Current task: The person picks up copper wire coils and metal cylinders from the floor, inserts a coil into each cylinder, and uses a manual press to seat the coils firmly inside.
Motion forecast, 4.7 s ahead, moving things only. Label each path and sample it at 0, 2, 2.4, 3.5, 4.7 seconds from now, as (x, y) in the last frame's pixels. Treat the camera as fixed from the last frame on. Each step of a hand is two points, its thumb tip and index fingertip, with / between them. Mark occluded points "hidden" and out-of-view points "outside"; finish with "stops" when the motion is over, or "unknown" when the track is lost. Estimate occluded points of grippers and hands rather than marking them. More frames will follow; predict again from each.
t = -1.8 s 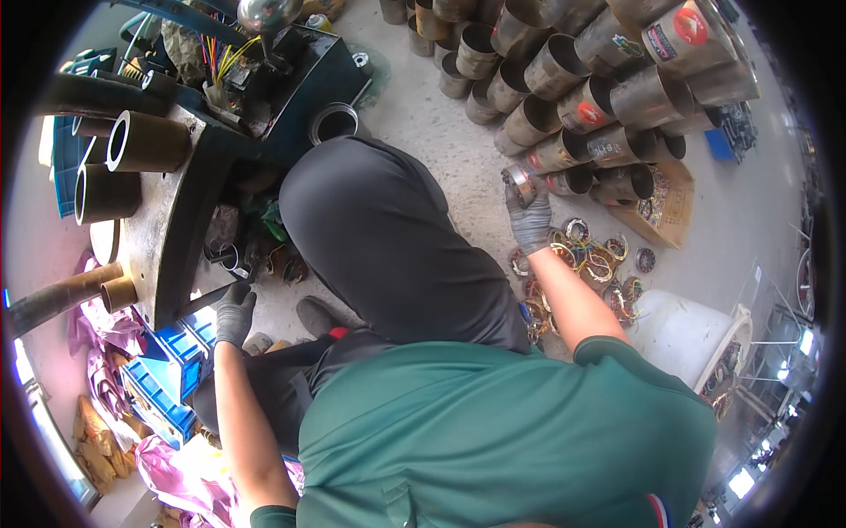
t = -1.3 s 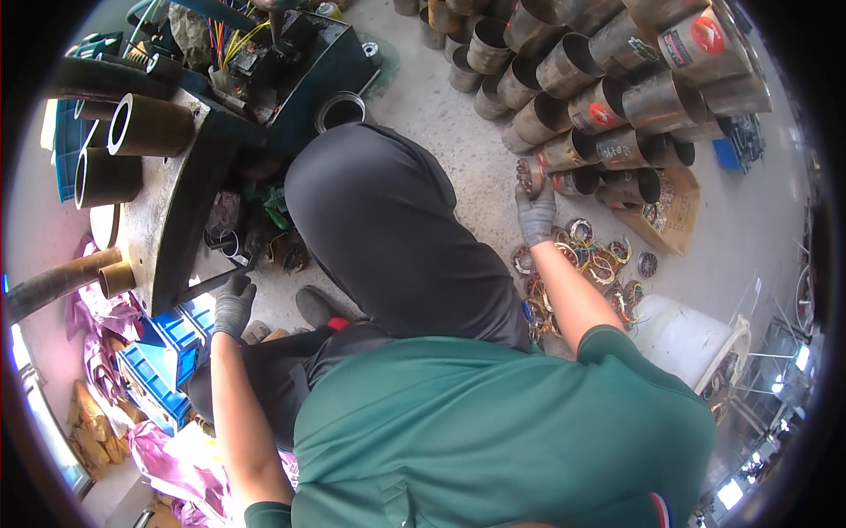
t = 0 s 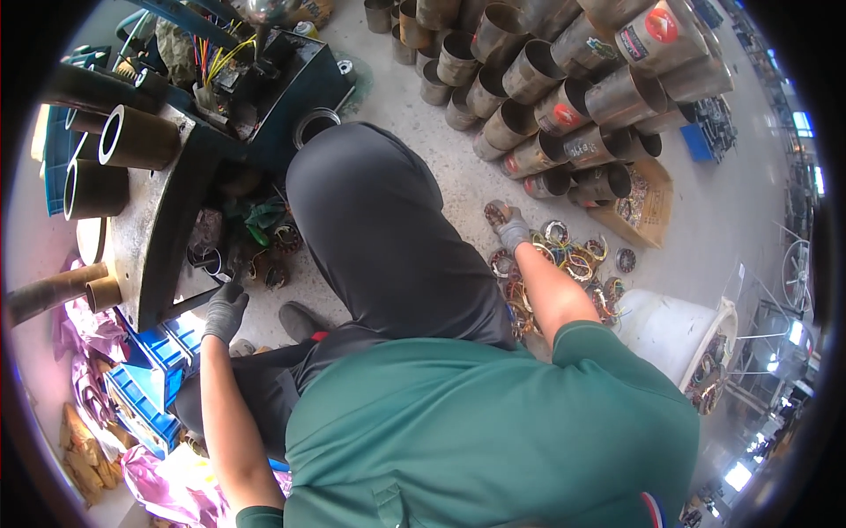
left hand: (244, 295)/(241, 286) (204, 252)/(203, 241) (144, 247)/(133, 235) (114, 292)/(129, 237) (125, 392)/(124, 388)
right hand: (499, 209)/(500, 202) (528, 97)/(442, 90) (118, 155)/(119, 213) (174, 211)/(178, 208) (163, 171)/(159, 174)

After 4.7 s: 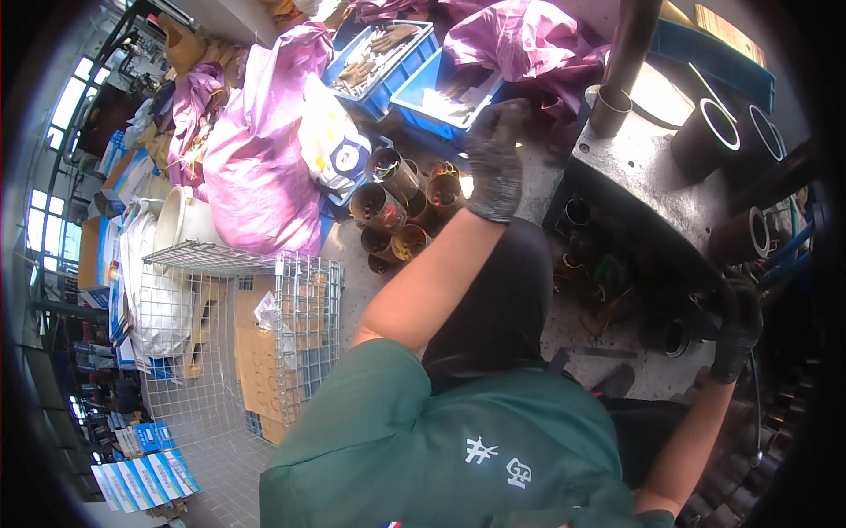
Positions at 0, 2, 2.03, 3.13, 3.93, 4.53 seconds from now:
metal cylinder with red label: (375, 207) (675, 57) (683, 66) (720, 100) (712, 97) (730, 112)
left hand: (527, 119)/(528, 117) (662, 38)/(650, 23) (675, 44)/(662, 27) (741, 91)/(726, 75) (771, 88)/(756, 81) (631, 161)/(637, 145)
right hand: (728, 290)/(728, 285) (643, 327)/(642, 317) (644, 328)/(642, 319) (634, 331)/(636, 319) (641, 327)/(644, 311) (704, 344)/(710, 330)

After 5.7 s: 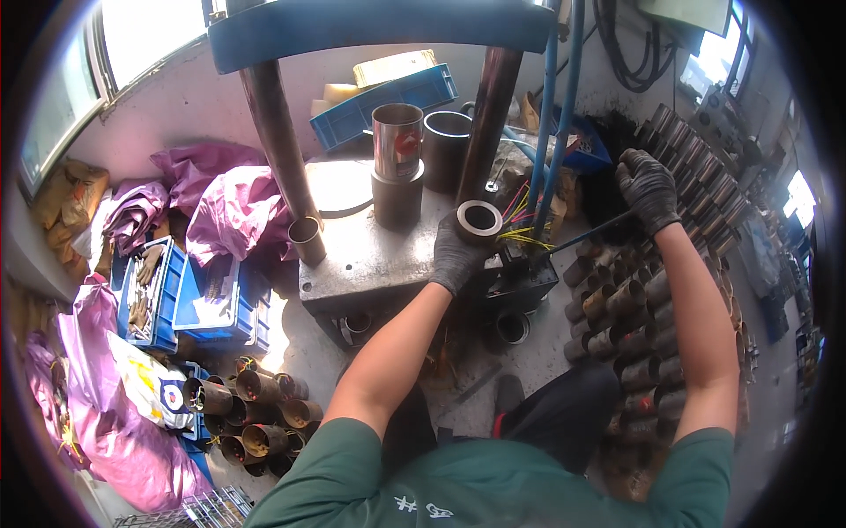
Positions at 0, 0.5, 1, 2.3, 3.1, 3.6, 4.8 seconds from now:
thick-walled steel sleeve: (477, 227) (390, 199) (366, 83) hidden hidden hidden hidden
narrow thin-walled metal tube: (307, 240) (307, 240) (307, 240) (326, 238) (397, 51) (394, 58) (383, 73)
blue press lever with ball knob: (595, 231) (599, 261) (595, 269) (610, 281) (589, 281) (576, 311) (576, 311)
left hand: (499, 234)/(486, 220) (406, 205)/(360, 174) (380, 82)/(366, 73) (300, 223)/(287, 223) (392, 70)/(377, 63) (397, 91)/(385, 79) (388, 96)/(349, 82)
right hand: (621, 165)/(623, 161) (628, 231)/(634, 238) (627, 272)/(628, 260) (633, 279)/(629, 262) (620, 320)/(614, 301) (589, 374)/(599, 375) (593, 368)/(600, 368)

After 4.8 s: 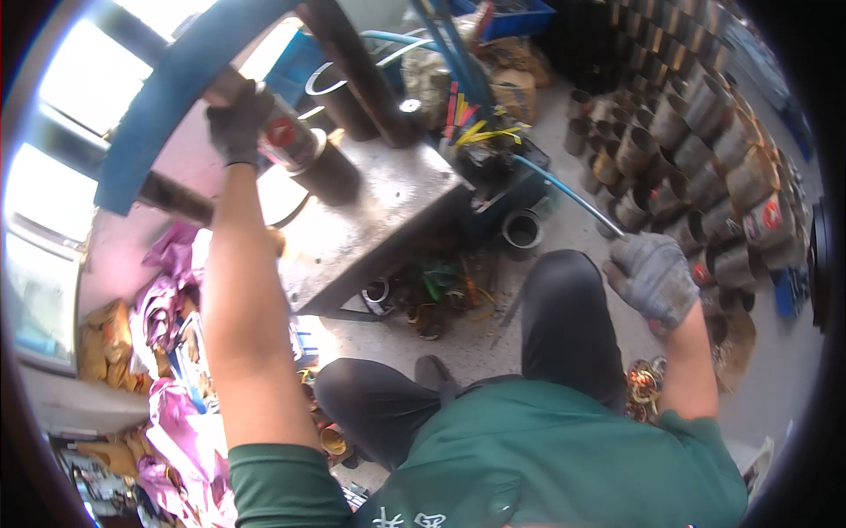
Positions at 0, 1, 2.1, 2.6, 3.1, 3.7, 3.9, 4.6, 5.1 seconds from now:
metal cylinder with red label: (283, 137) (283, 137) (283, 137) (283, 137) (283, 137) (294, 123) (286, 128) (253, 106) (359, 255)
narrow thin-walled metal tube: (227, 90) (248, 103) (321, 110) (286, 249) stops
blue press lever with ball knob: (575, 198) (575, 194) (545, 94) (567, 131) (588, 170) stops
left hand: (267, 90)/(232, 102) (285, 97)/(242, 107) (338, 134)/(301, 108) (298, 242)/(275, 226) (289, 244)/(270, 230) (278, 145)/(245, 132) (277, 133)/(257, 127) (251, 111)/(242, 113) (348, 249)/(365, 225)
right hand: (613, 267)/(623, 264) (609, 264)/(625, 265) (523, 4)/outside (578, 82)/(567, 55) (581, 257)/(559, 234) (473, 212)/(464, 202) (433, 269)/(423, 258) (460, 272)/(451, 261) (444, 247)/(426, 220)

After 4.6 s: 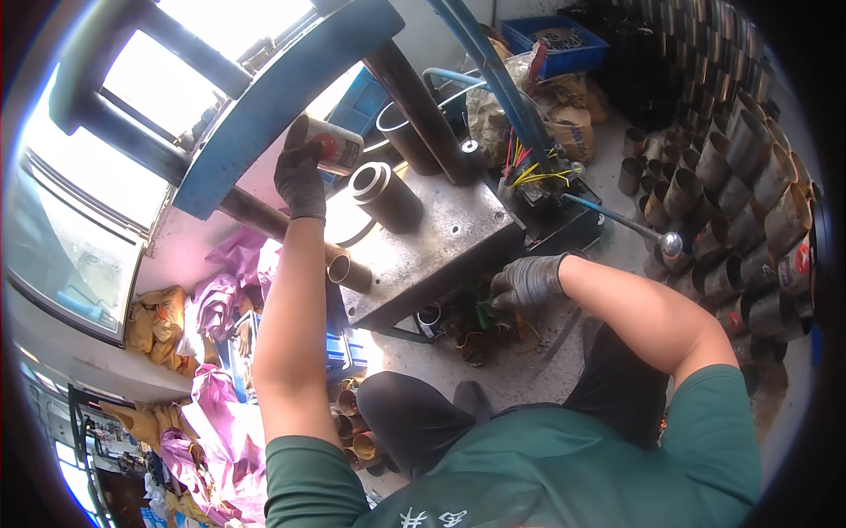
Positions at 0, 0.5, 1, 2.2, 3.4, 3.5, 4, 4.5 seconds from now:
metal cylinder with red label: (326, 145) (410, 281) (460, 282) (500, 289) (724, 404) (716, 404) (708, 415) (705, 406)
left hand: (324, 143)/(315, 143) (404, 274)/(421, 254) (414, 281)/(440, 281) (504, 315)/(491, 286) (488, 332)/(494, 311) (485, 330)/(490, 311) (475, 338)/(481, 323) (471, 345)/(475, 332)
right hand: (503, 305)/(497, 293) (488, 281)/(475, 255) (512, 265)/(503, 256) (528, 276)/(515, 261) (732, 410)/(726, 413) (720, 414)/(714, 413) (703, 432)/(701, 435) (703, 426)/(702, 427)

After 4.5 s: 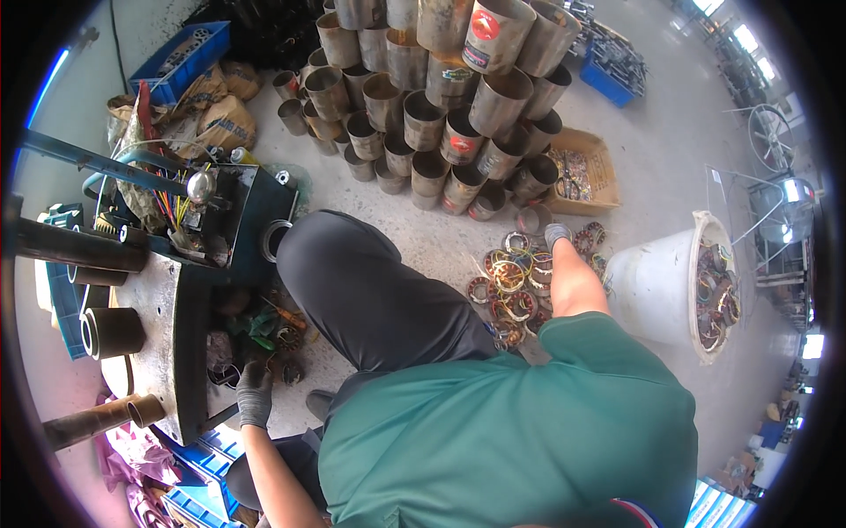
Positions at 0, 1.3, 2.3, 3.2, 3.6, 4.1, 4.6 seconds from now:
metal cylinder with red label: (531, 219) (527, 211) (502, 211) hidden hidden hidden hidden
wide dark steel die cylinder: (115, 331) (115, 331) (115, 331) (115, 331) (117, 315) (119, 321) (141, 313)
left hand: (269, 375)/(262, 363) (278, 370)/(269, 358) (280, 371)/(270, 358) (146, 364)/(146, 364) (139, 351)/(138, 356) (135, 350)/(139, 351) (146, 351)/(145, 351)
right hand: (546, 233)/(547, 234) (538, 225)/(538, 225) (517, 201)/(527, 197) (241, 219)/(238, 221) (101, 309)/(83, 306) (114, 313)/(87, 314) (158, 315)/(125, 289)

